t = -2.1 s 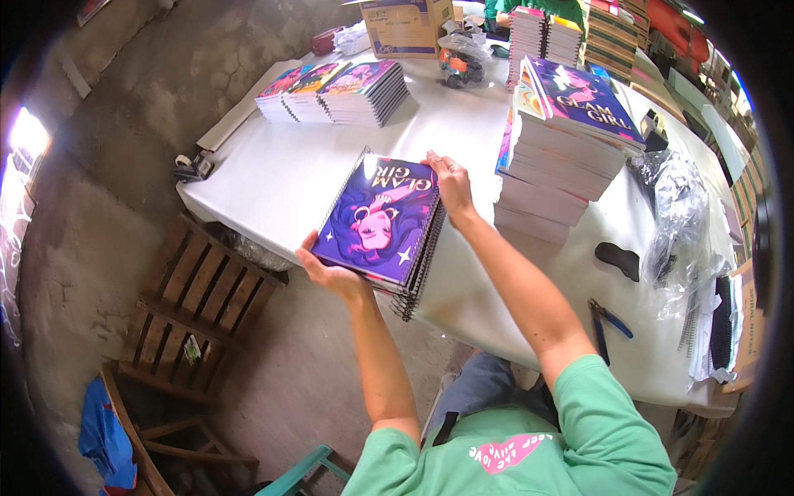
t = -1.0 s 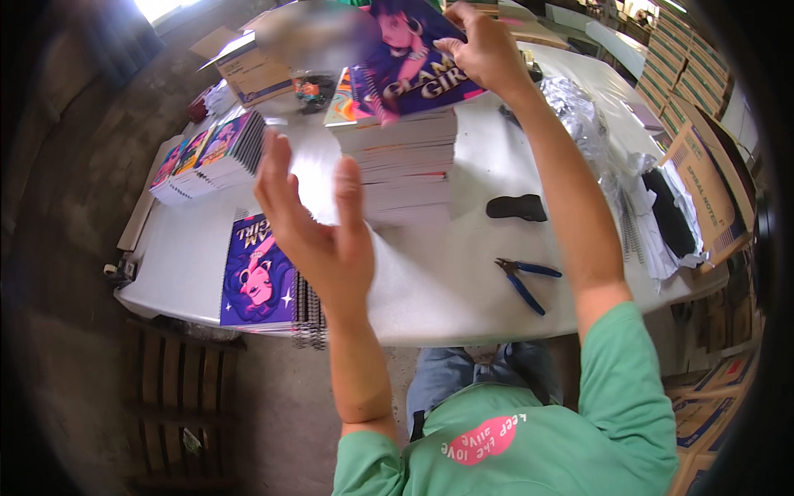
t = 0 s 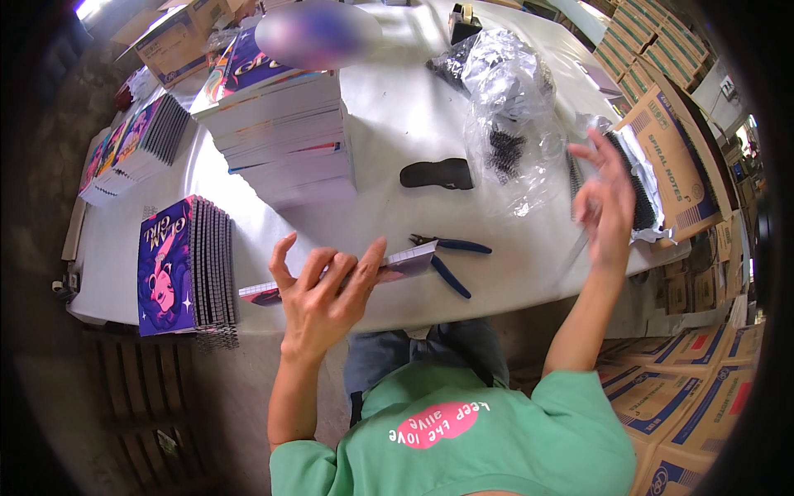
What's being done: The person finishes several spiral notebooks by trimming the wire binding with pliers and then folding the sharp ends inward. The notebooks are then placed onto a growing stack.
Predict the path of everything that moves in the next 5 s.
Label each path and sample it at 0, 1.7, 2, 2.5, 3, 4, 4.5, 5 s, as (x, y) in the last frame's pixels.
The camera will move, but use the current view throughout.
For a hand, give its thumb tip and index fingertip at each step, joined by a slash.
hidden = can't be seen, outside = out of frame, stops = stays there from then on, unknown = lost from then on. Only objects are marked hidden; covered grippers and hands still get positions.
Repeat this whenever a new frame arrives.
purple Glam Girl notebook: (341, 278) (327, 280) (324, 285) (310, 282) (323, 288) (351, 274) (346, 274) (276, 257)
black rubber pad: (437, 175) (437, 175) (430, 170) (405, 249) (407, 202) (312, 213) (337, 207) (441, 178)
black spiral wire coil: (578, 248) (458, 256) (471, 292) (444, 287) (411, 276) (367, 261) (354, 264) (281, 240)
left hand: (377, 272)/(378, 240) (383, 278)/(348, 271) (387, 282)/(347, 284) (392, 282)/(341, 275) (368, 282)/(292, 259) (339, 274)/(262, 247) (307, 264)/(270, 250) (273, 283)/(244, 279)
right hand: (579, 178)/(578, 136) (442, 224)/(423, 211) (459, 187)/(443, 165) (430, 249)/(400, 249) (391, 238)/(361, 231) (327, 231)/(296, 227) (358, 197)/(340, 189) (450, 271)/(448, 236)

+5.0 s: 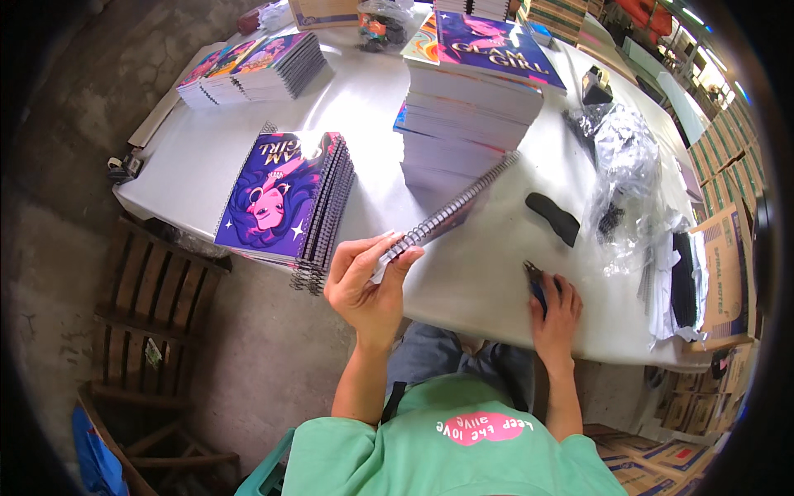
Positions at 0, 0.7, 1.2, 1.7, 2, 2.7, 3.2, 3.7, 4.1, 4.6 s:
purple Glam Girl notebook: (434, 226) (450, 223) (395, 243) (273, 185) (279, 192) (273, 188) stops
purple Glam Girl notebook: (494, 46) (494, 46) (494, 46) (494, 46) (494, 46) (493, 51) (514, 47) (459, 251) (454, 274) (437, 272)
blue-handled pliers: (541, 285) (460, 328) (522, 276) (528, 283) stops
black spiral wire coil: (447, 212) (469, 213) (387, 204) (223, 170) (244, 168) (239, 174) stops
black spiral wire coil: hidden hidden hidden hidden hidden hidden hidden hidden (661, 250) (532, 328)
left hand: (416, 248)/(392, 233) (425, 261)/(420, 246) (270, 276)/(283, 249) (199, 230)/(205, 218) (207, 234)/(226, 220) (413, 115)/(375, 64) (458, 37)/(417, 21) (452, 245)/(462, 224) (474, 269)/(481, 244) (493, 276)/(493, 244)
right hand: (535, 300)/(546, 268) (468, 327)/(443, 294) (513, 275)/(527, 238) (312, 125)/(316, 110) (324, 129)/(321, 126) (543, 59)/(547, 73) (535, 52)/(548, 52) (668, 233)/(673, 226) (662, 242)/(672, 216) (523, 326)/(546, 260)

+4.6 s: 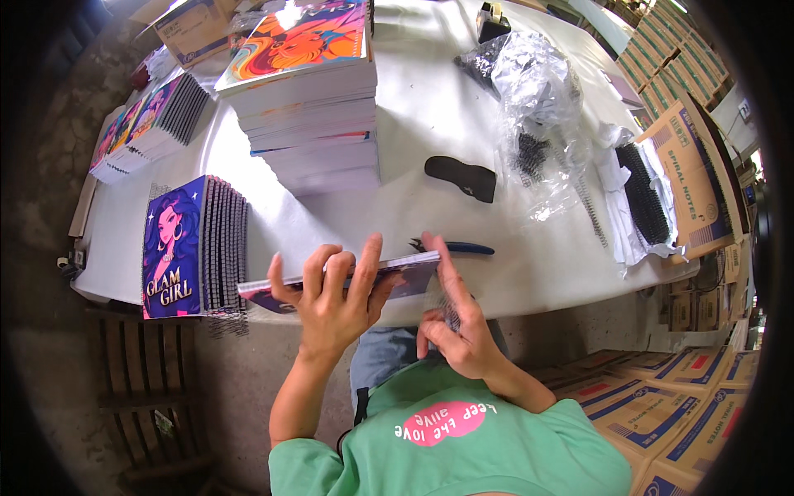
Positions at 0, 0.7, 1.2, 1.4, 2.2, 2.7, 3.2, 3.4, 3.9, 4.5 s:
purple Glam Girl notebook: (341, 281) (338, 274) (339, 268) (339, 265) (340, 271) (329, 266) (368, 267) (370, 263) (384, 258) (372, 252)
black rubber pad: (460, 177) (460, 177) (460, 177) (460, 177) (515, 209) (405, 240) (429, 208) (429, 205) (361, 222) (357, 279)
black spiral wire coil: (449, 316) (470, 253) (459, 272) (457, 269) (460, 270) (458, 278) (427, 259) (427, 260) (427, 249) (387, 218)
left hand: (391, 272)/(374, 242) (434, 273)/(377, 262) (431, 268)/(381, 257) (429, 273)/(375, 246) (412, 276)/(355, 260) (412, 277)/(351, 256) (374, 269)/(301, 256) (376, 266)/(304, 248) (358, 256)/(298, 239) (344, 256)/(307, 247)
right hand: (437, 317)/(446, 236) (459, 257)/(445, 236) (451, 278)/(433, 260) (450, 282)/(426, 237) (457, 220)/(436, 190) (429, 240)/(400, 238) (391, 212)/(363, 209) (385, 214)/(355, 211) (376, 214)/(357, 204) (375, 296)/(359, 249)

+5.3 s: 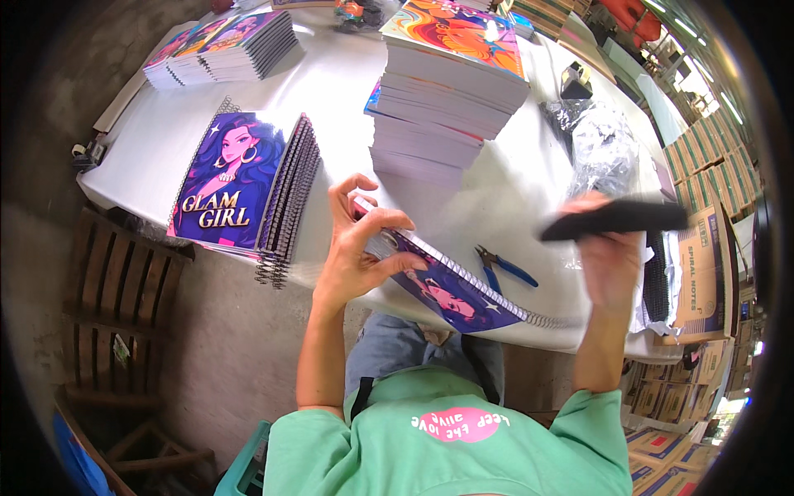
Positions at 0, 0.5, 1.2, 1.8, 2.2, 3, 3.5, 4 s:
purple Glam Girl notebook: (440, 280) (439, 282) (437, 250) (431, 266) (419, 276) (421, 275) (431, 264) (427, 271)
black rubber pad: (614, 219) (511, 265) (559, 189) (636, 268) (459, 242) (441, 258) (388, 199) (525, 203)
black spiral wire coil: (478, 288) (510, 306) (479, 232) (474, 256) (496, 288) (487, 290) (460, 259) (445, 262)
left hand: (423, 264)/(402, 228) (425, 271)/(404, 233) (416, 241)/(383, 226) (409, 251)/(385, 217) (412, 262)/(378, 224) (405, 250)/(341, 198) (392, 242)/(341, 201) (370, 228)/(356, 224)
right hand: (596, 254)/(578, 229) (472, 248)/(455, 238) (556, 239)/(575, 191) (615, 309)/(635, 256) (462, 247)/(440, 229) (440, 226)/(418, 215) (406, 206)/(385, 192) (529, 228)/(534, 198)

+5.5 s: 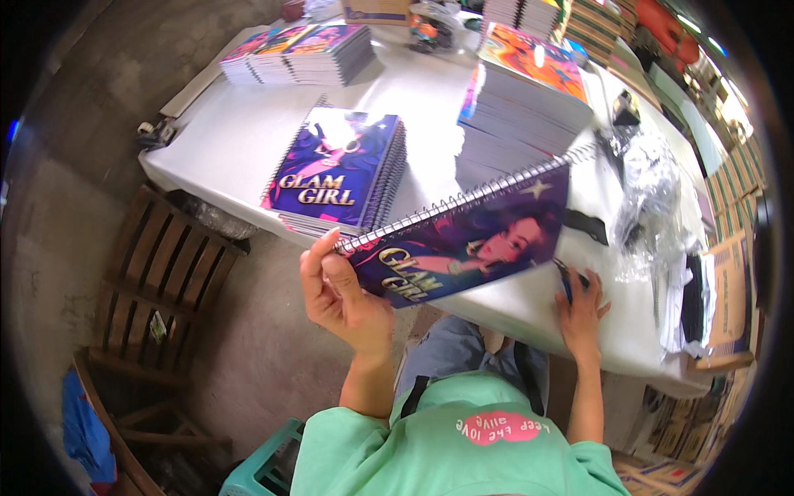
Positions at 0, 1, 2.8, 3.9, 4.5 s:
purple Glam Girl notebook: (462, 242) (339, 166) stops
orange illustrated notebook: (533, 62) (533, 62) (621, 112) (508, 260) (518, 254)
black spiral wire coil: (469, 198) (398, 186) (381, 177) stops
left hand: (328, 261)/(327, 238) (238, 201)/(268, 178) (549, 135)/(456, 27) (560, 281)/(550, 269) (563, 284)/(566, 261)
right hand: (562, 295)/(577, 265) (399, 104)/(392, 110) (654, 160)/(656, 123) (661, 274)/(669, 259) (667, 277)/(670, 256)

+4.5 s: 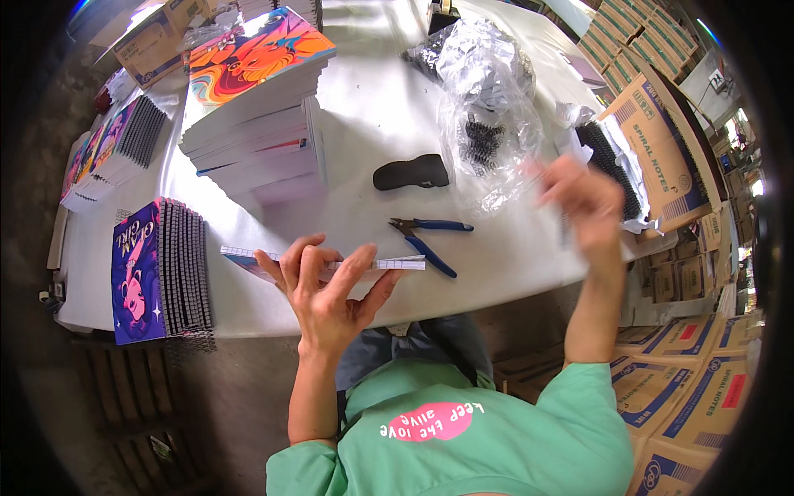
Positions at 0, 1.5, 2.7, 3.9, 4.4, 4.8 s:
orange illustrated notebook: (323, 264) (322, 265) (306, 276) (321, 282) (307, 268) (321, 270)
black rubber pad: (411, 172) (411, 172) (464, 308) (379, 232) (350, 274) (337, 248)
black spiral wire coil: (566, 223) (448, 265) (421, 290) (405, 274) (404, 282) (388, 267)
left hand: (388, 271)/(371, 250) (408, 265)/(370, 265) (393, 283)/(343, 284) (355, 279)/(286, 260) (343, 271)/(277, 248) (335, 264)/(251, 238)
right hand: (539, 195)/(530, 167) (431, 276)/(428, 254) (429, 246)/(412, 237) (385, 241)/(359, 239) (350, 224)/(322, 219) (330, 225)/(299, 221)

